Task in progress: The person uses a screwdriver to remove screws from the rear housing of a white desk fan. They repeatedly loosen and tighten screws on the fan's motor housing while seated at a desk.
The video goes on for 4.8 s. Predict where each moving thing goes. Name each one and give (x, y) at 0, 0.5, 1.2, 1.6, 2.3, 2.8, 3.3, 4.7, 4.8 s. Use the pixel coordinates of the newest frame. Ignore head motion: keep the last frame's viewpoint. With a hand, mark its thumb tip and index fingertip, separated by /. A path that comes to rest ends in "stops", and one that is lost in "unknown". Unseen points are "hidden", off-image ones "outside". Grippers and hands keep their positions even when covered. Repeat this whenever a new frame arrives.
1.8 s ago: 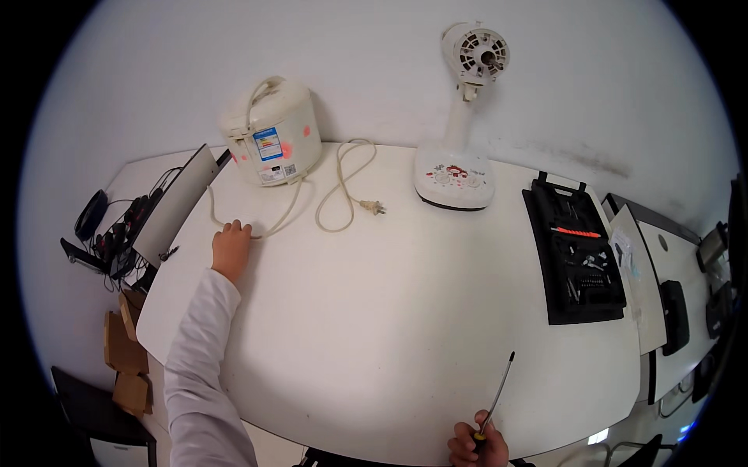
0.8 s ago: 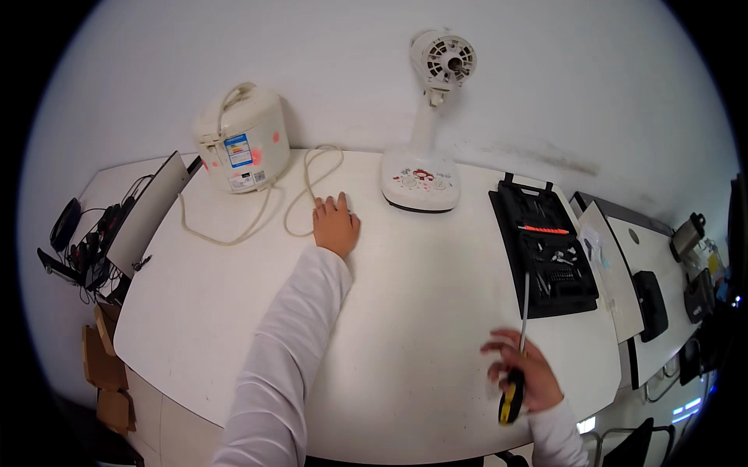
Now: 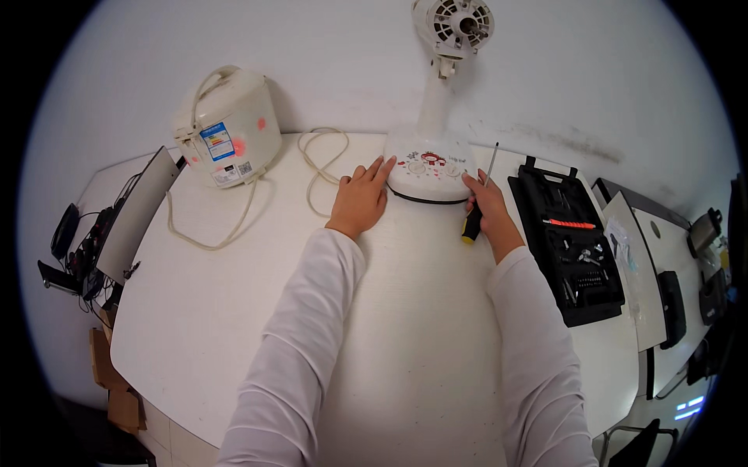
black and yellow screwdriver: (480, 198) (474, 199) (471, 208) (474, 222) (479, 279) (480, 342) (470, 401) outside outside
white desk fan without blades: (434, 114) (437, 110) (438, 116) (441, 129) (452, 181) (459, 262) (443, 368) outside outside
cream fan power cord with plug: (318, 174) (321, 173) (323, 176) (323, 186) (305, 245) (287, 310) (263, 380) (240, 379) (240, 379)
left hand: (379, 193)/(392, 159) (381, 193)/(393, 159) (382, 203)/(390, 167) (380, 220)/(389, 181) (375, 274)/(385, 234) (360, 338)/(374, 301) (343, 395)/(352, 368) (327, 430)/(305, 415) (335, 457)/(314, 441)
right hand: (464, 173)/(476, 172) (463, 173)/(475, 170) (463, 184)/(466, 181) (466, 197)/(469, 195) (473, 249)/(475, 247) (474, 316)/(477, 306) (461, 388)/(471, 363) outside outside

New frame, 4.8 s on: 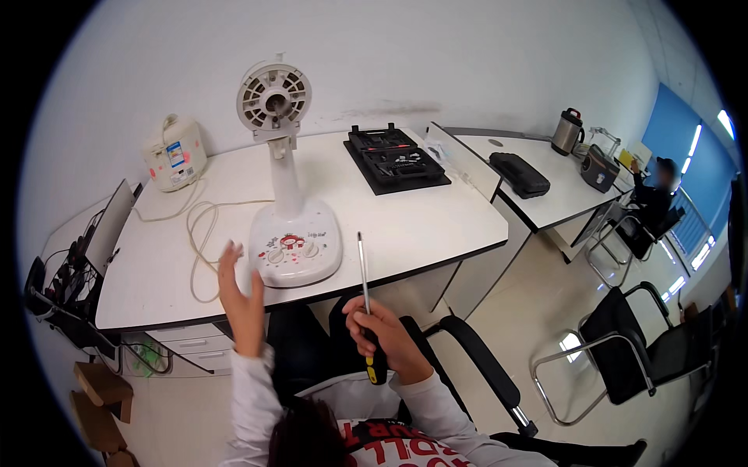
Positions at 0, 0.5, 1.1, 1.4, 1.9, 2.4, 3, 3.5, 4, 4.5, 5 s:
black and yellow screwdriver: (368, 320) (304, 331) (312, 313) (310, 297) (317, 268) (302, 228) (294, 216) (292, 206) (293, 205) (290, 194) (291, 176)
left hand: (253, 273)/(237, 249) (277, 300)/(294, 312) (290, 248)/(314, 254) (293, 229)/(312, 234) (306, 214)/(323, 222) (293, 165)/(306, 170) (290, 159)/(300, 164) (284, 154)/(295, 157) (284, 152)/(295, 156) (283, 146)/(293, 146) (284, 152)/(297, 154)
right hand: (354, 316)/(343, 313) (330, 367)/(314, 342) (306, 370)/(316, 333) (296, 341)/(308, 306) (305, 325)/(323, 290) (285, 271)/(301, 237) (280, 253)/(295, 221) (279, 244)/(294, 212) (278, 244)/(294, 212) (272, 234)/(291, 200) (281, 227)/(315, 197)

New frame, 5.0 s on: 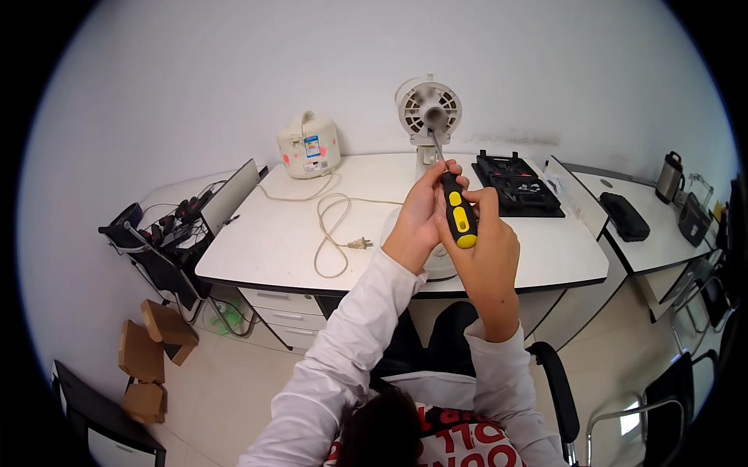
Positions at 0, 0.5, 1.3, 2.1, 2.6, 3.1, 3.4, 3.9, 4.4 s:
left hand: (442, 160)/(453, 163) (440, 160)/(458, 161) (446, 160)/(464, 166) (437, 152)/(454, 163) (438, 148)/(447, 152) (439, 160)/(465, 176) (444, 164)/(462, 174) (445, 183)/(468, 173) (434, 170)/(459, 173)
right hand: (438, 218)/(470, 200) (454, 197)/(475, 174) (479, 215)/(469, 186) (448, 212)/(461, 190) (452, 224)/(454, 195) (469, 231)/(452, 203) (459, 218)/(467, 193) (473, 224)/(459, 199) (460, 217)/(464, 179)

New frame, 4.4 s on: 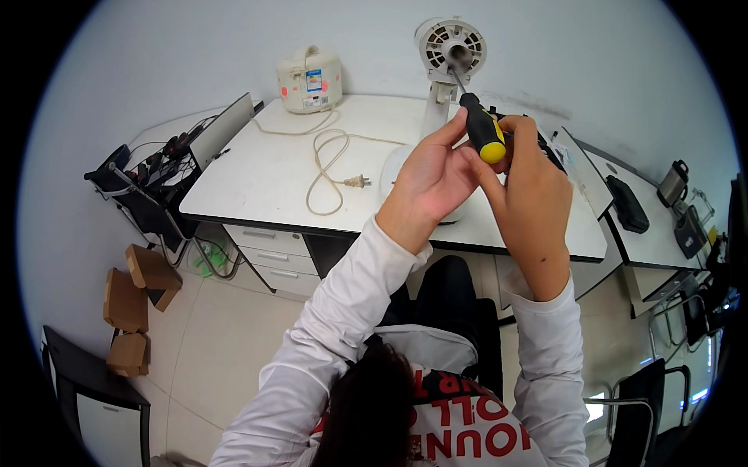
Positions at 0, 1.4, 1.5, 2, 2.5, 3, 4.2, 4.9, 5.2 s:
left hand: (458, 108)/(485, 115) (469, 103)/(496, 108) (465, 101)/(494, 109) (469, 108)/(495, 113) (468, 106)/(493, 110) (469, 104)/(489, 116) (440, 71)/(457, 68) stops
right hand: (483, 161)/(493, 121) (487, 150)/(503, 120) (485, 159)/(490, 125) (499, 160)/(488, 125) (486, 157)/(504, 119) (484, 172)/(474, 138) (464, 175)/(471, 142) (493, 169)/(506, 134) (492, 184)/(485, 147)

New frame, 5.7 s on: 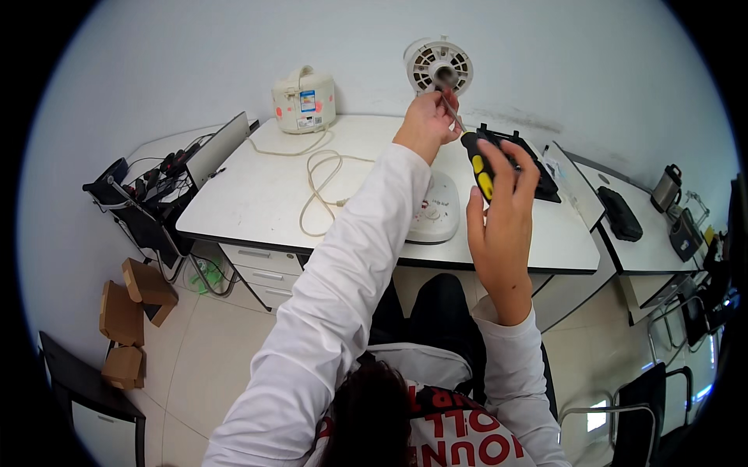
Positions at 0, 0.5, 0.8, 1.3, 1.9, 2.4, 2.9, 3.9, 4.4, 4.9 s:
black and yellow screwdriver: (470, 141) (460, 154) (465, 152) (461, 151) (462, 151) (452, 151) (453, 159) (467, 260) (454, 268) (526, 258)
small metal screw: hidden hidden hidden hidden hidden hidden hidden (449, 150) (434, 164) (320, 146)
left hand: (437, 93)/(443, 86) (438, 98)/(439, 89) (438, 95)/(442, 88) (437, 93)/(441, 89) (438, 93)/(442, 90) (437, 96)/(441, 90) (437, 97)/(442, 92) (416, 144)/(440, 141) (423, 157)/(437, 157) (318, 153)/(319, 146)
right hand: (476, 193)/(480, 150) (467, 185)/(481, 168) (467, 200)/(486, 168) (484, 191)/(475, 168) (490, 199)/(449, 179) (472, 197)/(440, 183) (472, 204)/(436, 181) (463, 330)/(456, 277) (454, 335)/(446, 283) (497, 311)/(502, 268)

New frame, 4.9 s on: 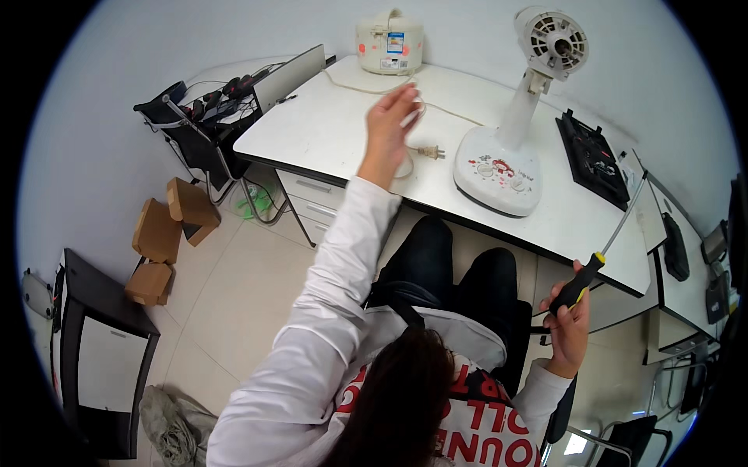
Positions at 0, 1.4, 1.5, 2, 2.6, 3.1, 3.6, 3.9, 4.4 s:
black and yellow screwdriver: (597, 260) (530, 199) (529, 196) (615, 233) (609, 244) stops
white desk fan without blades: (520, 113) (509, 109) (508, 107) (507, 98) stops
small metal screw: (414, 88) (463, 164) (465, 163) (527, 157) (572, 176) (570, 185) (570, 184) hidden hidden
left hand: (412, 95)/(412, 88) (459, 163)/(457, 159) (461, 164)/(460, 159) (517, 158)/(529, 147) (570, 178)/(568, 176) (565, 183)/(566, 181) (566, 181)/(568, 182) (570, 182)/(570, 182) (572, 186)/(571, 184)
right hand: (559, 306)/(570, 263) (506, 215)/(529, 208) (506, 212)/(528, 206) (585, 234)/(597, 234) (581, 246)/(592, 246) stops

